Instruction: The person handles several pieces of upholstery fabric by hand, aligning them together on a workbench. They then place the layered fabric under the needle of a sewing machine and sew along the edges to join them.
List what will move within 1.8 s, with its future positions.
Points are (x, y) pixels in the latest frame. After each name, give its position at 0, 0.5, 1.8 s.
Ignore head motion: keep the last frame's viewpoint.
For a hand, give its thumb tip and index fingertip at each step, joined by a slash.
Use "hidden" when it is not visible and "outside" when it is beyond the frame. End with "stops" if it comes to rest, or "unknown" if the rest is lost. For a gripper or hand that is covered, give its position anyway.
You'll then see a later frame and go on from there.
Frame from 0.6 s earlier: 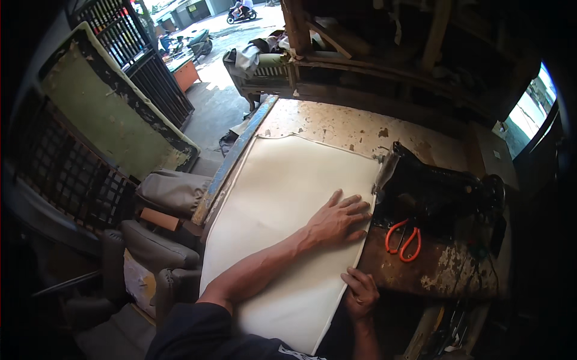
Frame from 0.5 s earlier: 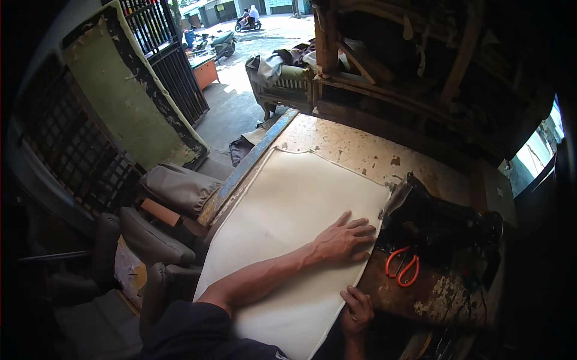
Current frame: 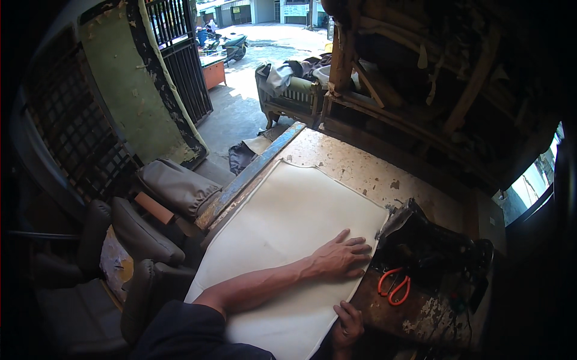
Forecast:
right hand: (339, 318)/(336, 307) (339, 316)/(336, 306) (397, 237)/(399, 238)

